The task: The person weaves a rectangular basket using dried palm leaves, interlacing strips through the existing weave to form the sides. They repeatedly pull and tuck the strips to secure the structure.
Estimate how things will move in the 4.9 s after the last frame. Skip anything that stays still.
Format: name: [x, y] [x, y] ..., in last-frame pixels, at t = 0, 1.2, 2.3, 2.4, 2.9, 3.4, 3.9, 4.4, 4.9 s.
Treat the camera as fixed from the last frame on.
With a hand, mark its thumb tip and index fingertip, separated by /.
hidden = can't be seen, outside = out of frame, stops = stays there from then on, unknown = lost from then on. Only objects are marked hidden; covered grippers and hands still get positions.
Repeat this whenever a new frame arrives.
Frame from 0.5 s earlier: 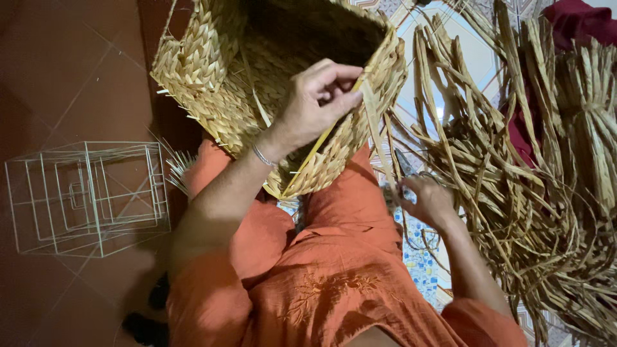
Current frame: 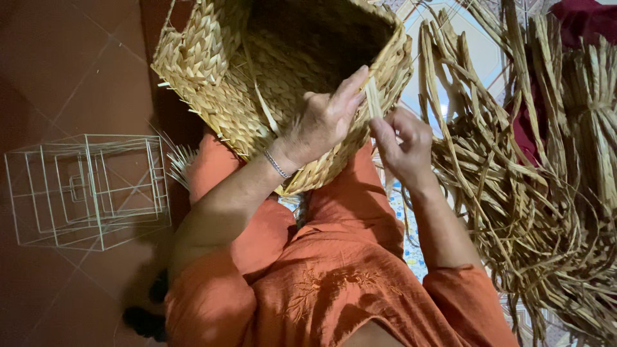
woven rectangular basket: [287, 77] [293, 90] [291, 86] [293, 86] [290, 90] stops
dried palm leaf strip: [376, 111] [266, 60] [274, 85] [303, 85] [247, 123] [265, 129] [357, 150] [399, 157] [268, 73]
left hand: [358, 98]/[361, 64] [190, 27]/[188, 21] [252, 96]/[239, 54] [307, 110]/[302, 59] [326, 122]/[330, 119] [346, 119]/[346, 95] [343, 124]/[346, 100] [369, 118]/[367, 105] [324, 86]/[326, 97]
right hand: [372, 120]/[380, 134] [364, 101]/[415, 40] [353, 126]/[346, 123] [353, 124]/[349, 115] [350, 126]/[347, 117] [370, 125]/[371, 136] [374, 134]/[380, 153] [406, 173]/[398, 143] [353, 130]/[348, 119]

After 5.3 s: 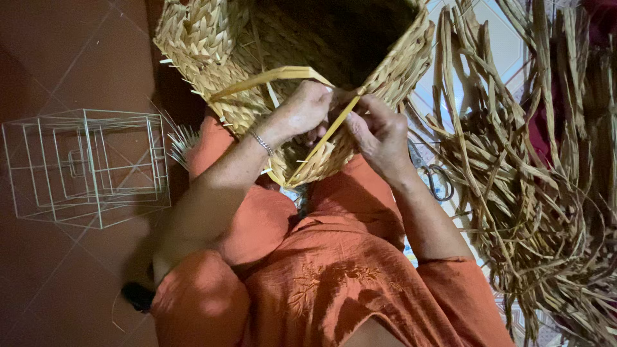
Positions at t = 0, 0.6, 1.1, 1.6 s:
woven rectangular basket: [296, 70] [295, 74] [294, 78] [295, 85]
dried palm leaf strip: [287, 72] [370, 142] [406, 143] [410, 178]
left hand: [330, 96]/[330, 112] [357, 105]/[354, 99] [351, 109]/[349, 102] [355, 117]/[354, 106]
right hand: [348, 114]/[347, 107] [378, 134]/[384, 126] [417, 147]/[416, 159] [421, 199]/[413, 194]

